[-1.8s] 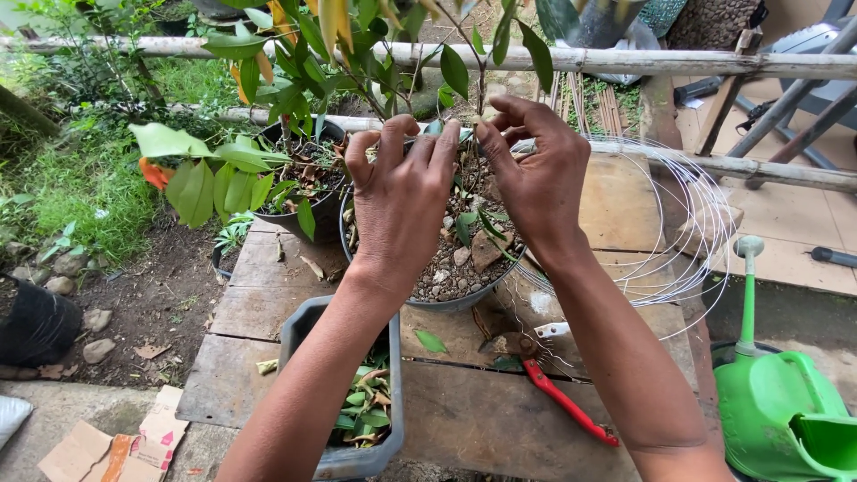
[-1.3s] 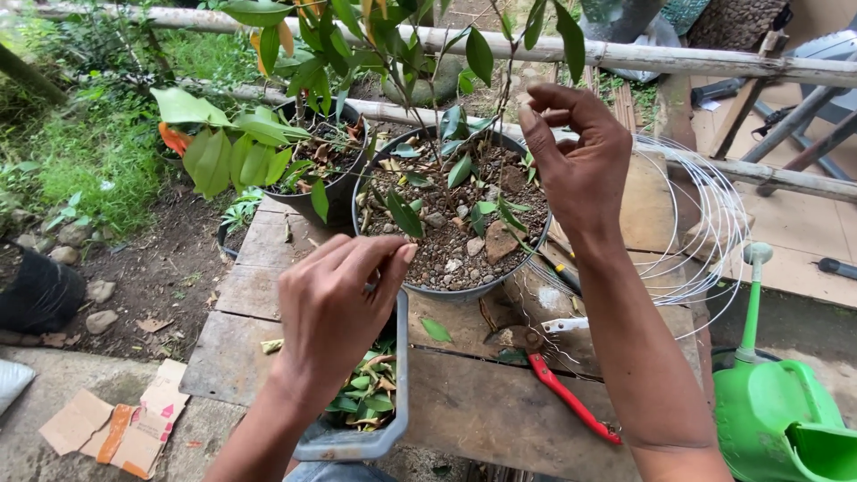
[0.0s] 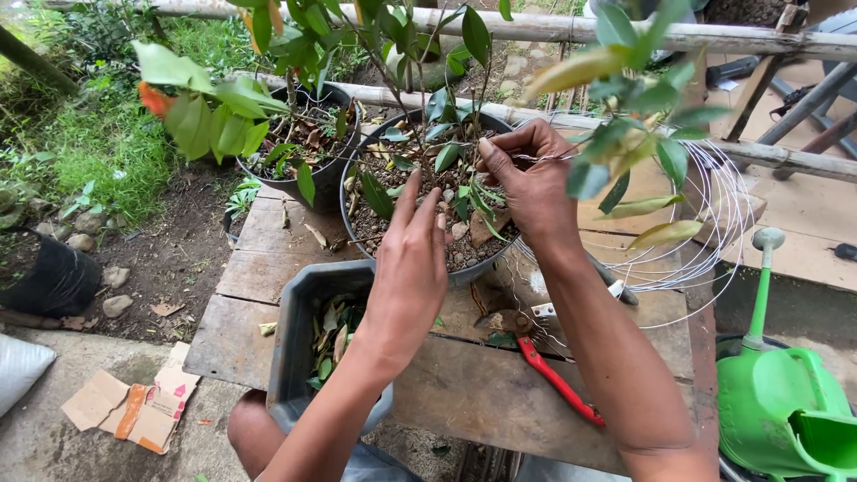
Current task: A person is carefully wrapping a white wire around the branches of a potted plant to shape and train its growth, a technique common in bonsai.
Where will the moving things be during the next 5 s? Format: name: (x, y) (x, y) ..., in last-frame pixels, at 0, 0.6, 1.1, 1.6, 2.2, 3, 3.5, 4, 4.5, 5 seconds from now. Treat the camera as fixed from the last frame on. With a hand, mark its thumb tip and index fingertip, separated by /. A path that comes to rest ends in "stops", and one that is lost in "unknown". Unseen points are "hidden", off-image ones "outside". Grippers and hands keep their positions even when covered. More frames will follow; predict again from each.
wired leafy bonsai branch: (542, 157) (498, 94) (522, 121) (528, 123) (513, 85) (528, 116) (529, 91) (539, 121) (523, 86) (515, 76)
left hand: (434, 221)/(438, 186) (430, 154)/(440, 149) (441, 139)/(447, 145) (442, 137)/(450, 142) (446, 134)/(451, 144) (440, 135)/(451, 146) (440, 134)/(452, 150) (445, 134)/(453, 144) (439, 132)/(448, 147) (455, 172)/(419, 141)
right hand: (477, 142)/(493, 144) (463, 127)/(471, 96) (455, 122)/(474, 129) (466, 128)/(481, 127) (479, 101)/(493, 92) (472, 116)/(471, 123) (496, 101)/(517, 108) (500, 114)/(516, 117) (488, 105)/(499, 87) (504, 120)/(513, 96)

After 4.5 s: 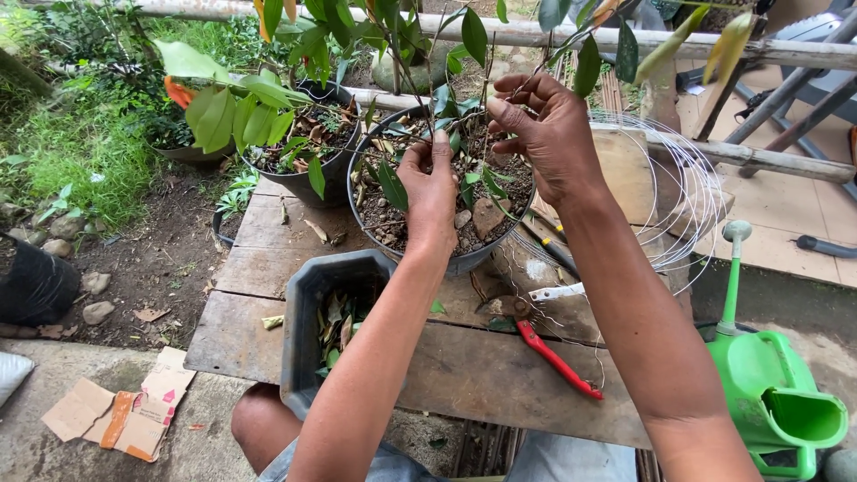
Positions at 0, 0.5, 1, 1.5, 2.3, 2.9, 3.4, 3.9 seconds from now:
wired leafy bonsai branch: (520, 88) (511, 79) (511, 79) (511, 79) (500, 91) (519, 128) (518, 125) (503, 105)
left hand: (437, 133)/(445, 147) (454, 171)/(417, 141) (470, 186)/(415, 151) (403, 352)/(424, 324) (432, 252)/(433, 164) (450, 231)/(444, 160) (451, 231)/(444, 161) (463, 230)/(446, 166)
right hand: (488, 106)/(497, 88) (502, 120)/(510, 98) (524, 138)/(525, 126) (526, 171)/(523, 161) (484, 113)/(482, 103) (491, 152)/(490, 152) (495, 140)/(487, 150) (491, 134)/(489, 118)

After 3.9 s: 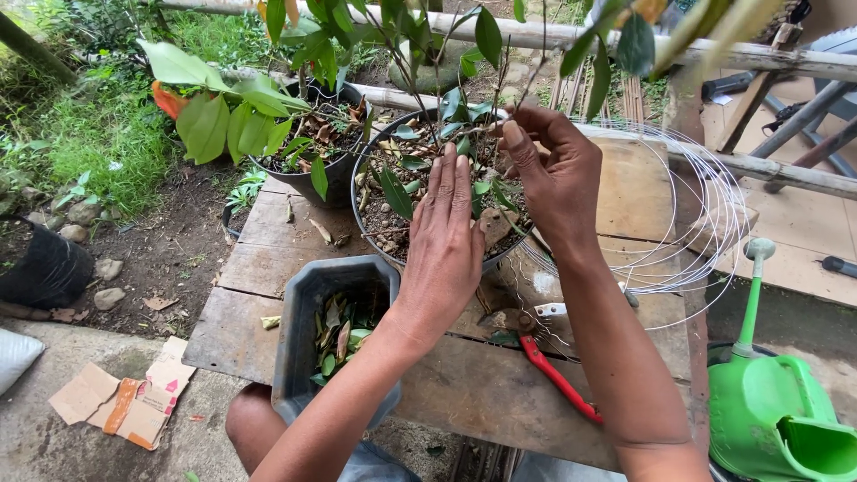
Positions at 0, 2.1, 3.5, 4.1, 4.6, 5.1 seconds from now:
wired leafy bonsai branch: (522, 100) (499, 89) (522, 78) (521, 83) (511, 78) (504, 90)
left hand: (476, 224)/(462, 159) (352, 427)/(346, 407) (548, 101)/(549, 87) (553, 98)/(551, 82) (545, 77)/(554, 63) (482, 103)/(491, 58)
right hand: (509, 128)/(508, 111) (528, 141)/(517, 125) (510, 147)/(503, 131) (506, 145)/(503, 128) (512, 142)/(503, 128) (523, 136)/(521, 121)

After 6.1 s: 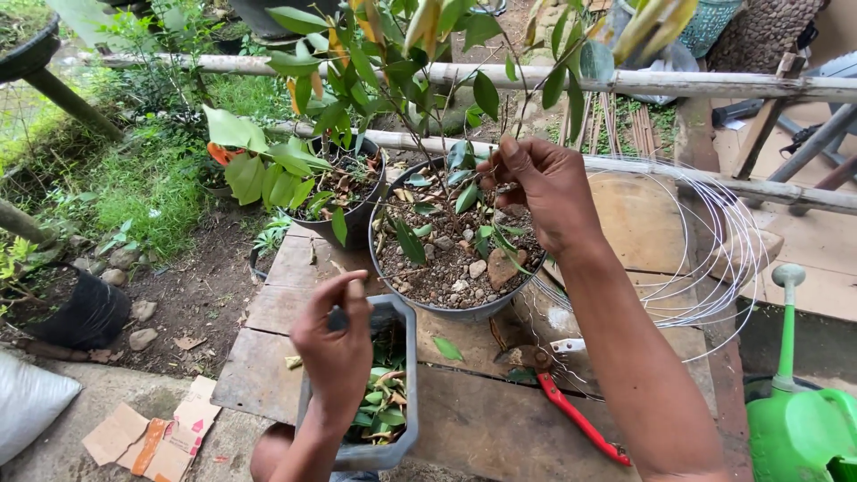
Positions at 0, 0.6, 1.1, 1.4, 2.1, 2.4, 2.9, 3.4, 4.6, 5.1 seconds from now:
wired leafy bonsai branch: (517, 127) (545, 130) (525, 109) (524, 108) (562, 135) (566, 133) (534, 103) (521, 117) stops
left hand: (359, 288)/(359, 277) (400, 264)/(413, 260) (403, 265)/(416, 263) (405, 264)/(416, 260) (408, 267)/(419, 265) (408, 267)/(420, 266) (409, 269)/(418, 267) (343, 348)/(343, 313) (266, 450)/(268, 439) (239, 451)/(248, 419)
right hand: (502, 141)/(492, 157) (529, 138)/(508, 158) (507, 135)/(509, 132) (510, 133)/(523, 117) (521, 149)/(534, 148) (526, 148)/(543, 146) (513, 133)/(522, 114) (555, 219)/(549, 198) (533, 233)/(528, 226) (544, 228)/(537, 218)

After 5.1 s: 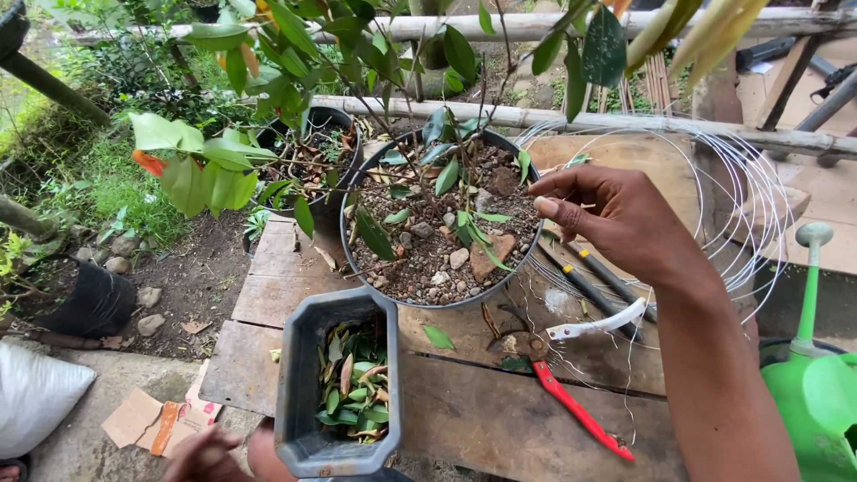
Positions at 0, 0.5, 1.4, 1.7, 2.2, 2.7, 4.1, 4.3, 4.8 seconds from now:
short piece of white wire: (525, 308) (525, 308) (542, 322) (503, 353) (452, 345) (433, 332) (405, 317) (400, 326) (394, 337)
left hand: (234, 450)/(243, 417) (510, 363)/(509, 358) (564, 355)/(577, 348) (482, 368)/(502, 361) (395, 315)/(435, 309) (419, 340)/(446, 318) (425, 324)/(451, 327) (416, 330)/(444, 333) (461, 350)/(429, 348)
right hand: (539, 208)/(532, 197) (565, 239)/(571, 237) (555, 266)/(549, 255) (533, 371)/(526, 334) (507, 334)/(497, 322) (488, 329)/(470, 316) (484, 353)/(471, 327) (475, 352)/(470, 328) (473, 357)/(451, 348)

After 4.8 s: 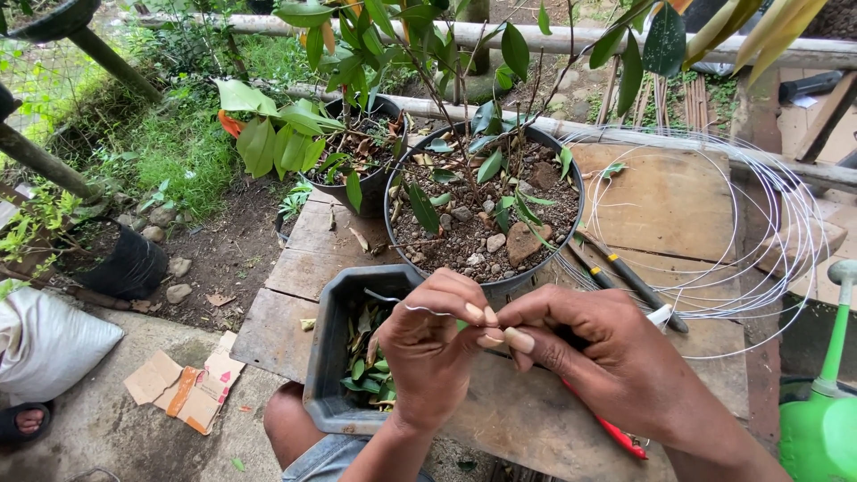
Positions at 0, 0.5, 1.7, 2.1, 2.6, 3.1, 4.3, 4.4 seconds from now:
short piece of white wire: (435, 312) (453, 297) (460, 284) (496, 297) (536, 300) (565, 332) (561, 309) (568, 310)
left hand: (502, 327)/(473, 321) (489, 306)/(479, 287) (403, 295)/(339, 257) (507, 309)/(502, 299) (517, 317)/(530, 289) (532, 348)/(567, 323) (565, 338)/(578, 362) (566, 338)/(578, 359)
right hand: (510, 337)/(488, 328) (509, 338)/(494, 316) (549, 312)/(541, 291) (560, 325)/(541, 277) (568, 314)/(556, 295) (595, 311)/(585, 316) (583, 297)/(568, 286) (581, 297)/(575, 282)

